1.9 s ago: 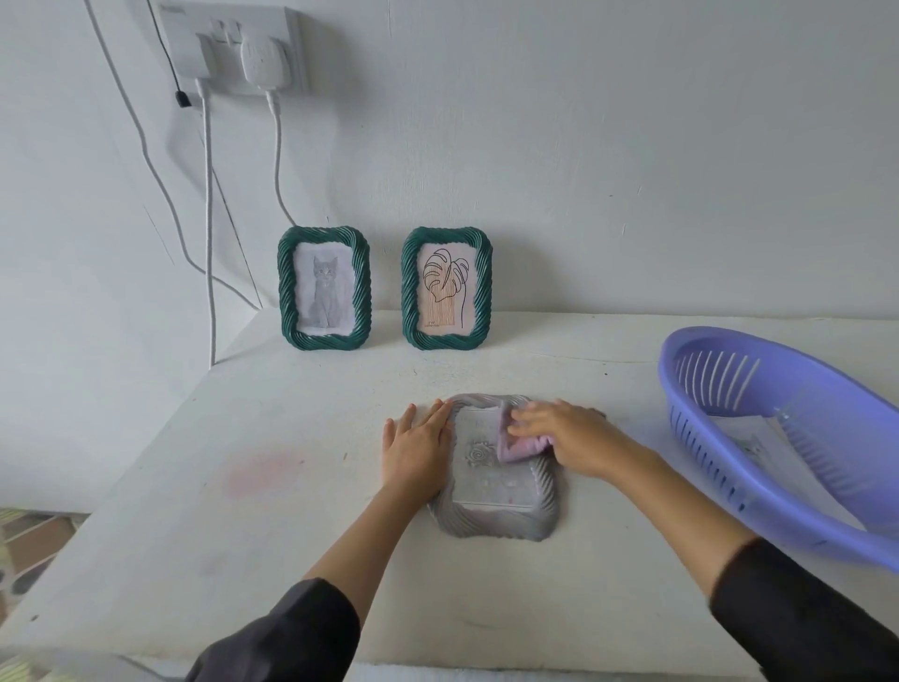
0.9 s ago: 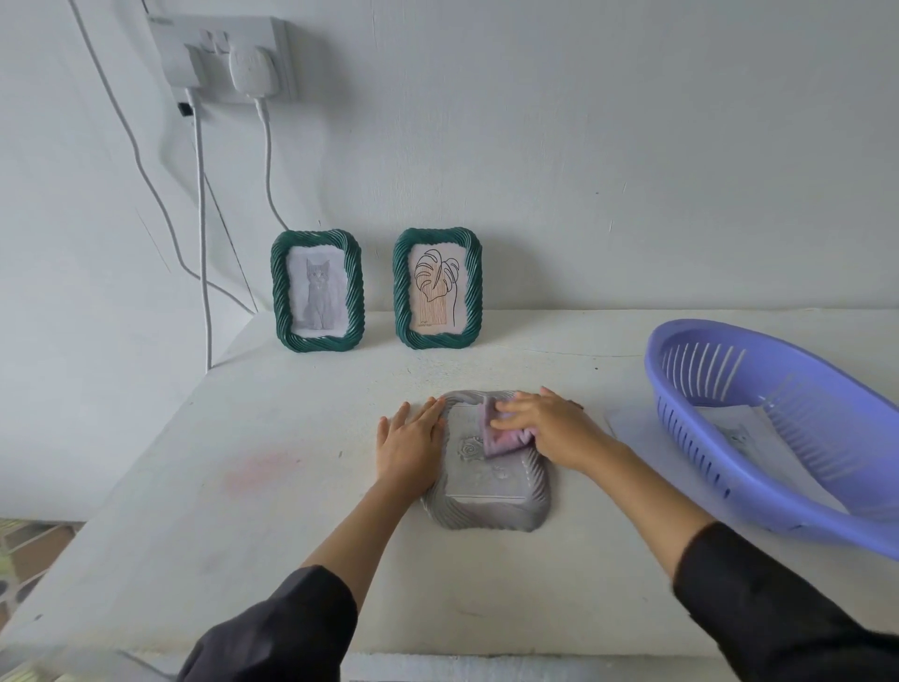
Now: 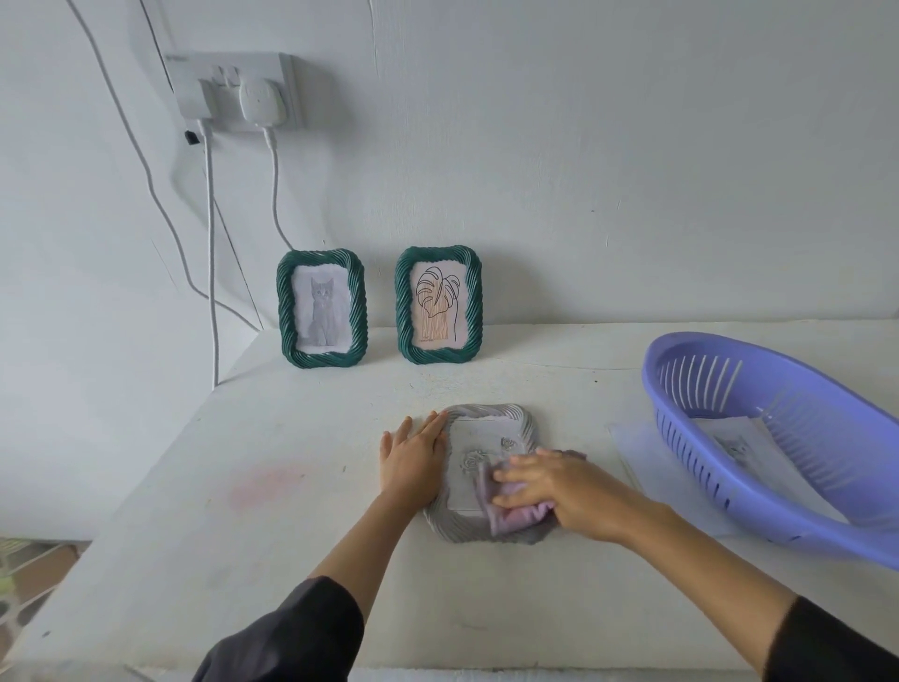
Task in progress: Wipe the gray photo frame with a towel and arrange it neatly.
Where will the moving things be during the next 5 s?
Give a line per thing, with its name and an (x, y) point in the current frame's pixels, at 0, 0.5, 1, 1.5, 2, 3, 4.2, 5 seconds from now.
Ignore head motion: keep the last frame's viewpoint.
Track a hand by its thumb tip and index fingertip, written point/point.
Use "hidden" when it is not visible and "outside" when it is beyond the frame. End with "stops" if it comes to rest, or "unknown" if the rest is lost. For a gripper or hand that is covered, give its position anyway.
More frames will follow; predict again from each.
gray photo frame: (486, 472) (492, 481) (492, 481) (485, 474) (486, 474) (565, 247) (568, 287) (568, 289)
pink and purple towel: (514, 498) (517, 417) (334, 461) (304, 459) stops
left hand: (439, 430)/(446, 407) (512, 395)/(472, 371) (368, 445)/(338, 404) (368, 418)/(345, 399) (445, 462)/(435, 455) (520, 286)/(513, 255) (530, 327)/(524, 287) (531, 335)/(519, 311)
right hand: (527, 491)/(486, 484) (513, 393)/(498, 400) (544, 414)/(535, 414) (528, 457)/(533, 426) (528, 467)/(538, 467) (576, 285)/(562, 273) (584, 325)/(578, 309) (593, 332)/(590, 315)

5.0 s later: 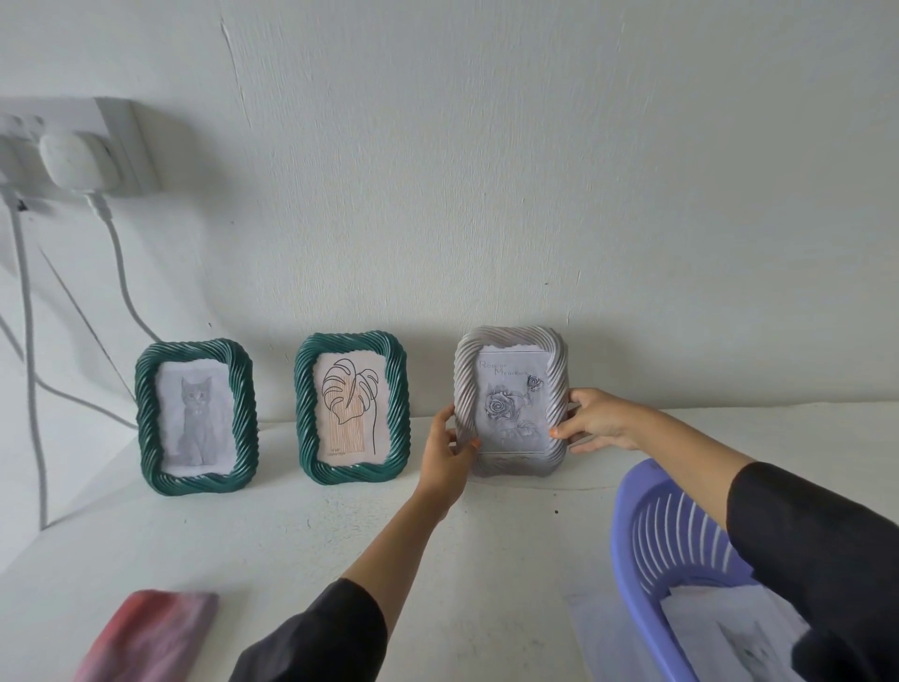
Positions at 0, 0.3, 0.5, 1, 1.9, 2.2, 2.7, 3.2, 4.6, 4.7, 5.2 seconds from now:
left hand: (474, 442)/(461, 407) (472, 444)/(460, 412) (471, 445)/(460, 410) (471, 448)/(459, 413) (468, 445)/(460, 416) (470, 442)/(463, 409) (475, 446)/(467, 411) (474, 447)/(469, 415) (463, 430)/(450, 398) (453, 421)/(443, 390) (478, 478)/(440, 414)
right hand: (553, 439)/(548, 417) (554, 439)/(547, 415) (554, 439)/(547, 415) (558, 439)/(550, 417) (539, 351)/(529, 365) (539, 355)/(530, 362) (546, 363)/(539, 374) (547, 376)/(544, 379) (564, 377)/(595, 353) (568, 370)/(598, 346) (550, 418)/(569, 365)

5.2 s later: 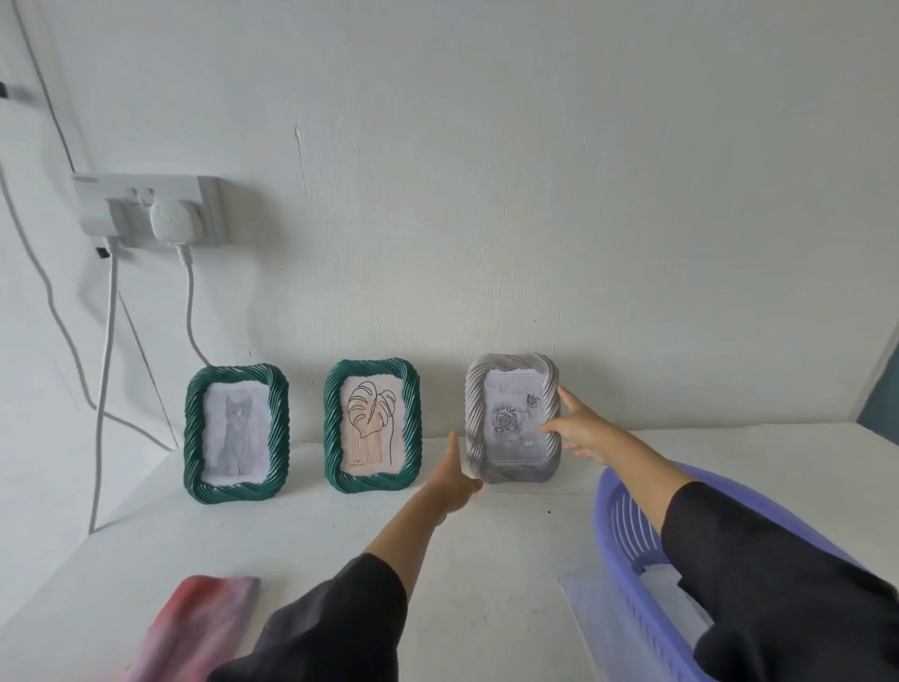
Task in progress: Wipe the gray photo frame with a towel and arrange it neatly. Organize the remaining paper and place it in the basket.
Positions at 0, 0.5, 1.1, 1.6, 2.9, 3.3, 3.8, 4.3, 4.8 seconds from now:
white paper sheet: (610, 633) (610, 633) (610, 633) (610, 633) (587, 596) (624, 439) (679, 571) (668, 577) (658, 570)
purple plastic basket: (688, 584) (688, 584) (688, 584) (688, 584) (789, 621) (854, 665) (788, 624) (780, 619) (776, 617)
left hand: (482, 482)/(448, 430) (475, 480)/(455, 437) (481, 465)/(475, 428) (578, 612)/(555, 574) (609, 672)/(612, 660) (678, 514)/(651, 477) (662, 573)/(622, 521) (661, 578)/(614, 519) (662, 577)/(611, 517)
right hand: (541, 429)/(555, 387) (544, 430)/(558, 386) (544, 464)/(549, 445) (640, 568)/(635, 539) (661, 608)/(666, 617) (662, 465)/(643, 495) (753, 608)/(742, 600) (681, 650)/(744, 542) (685, 653)/(713, 540)

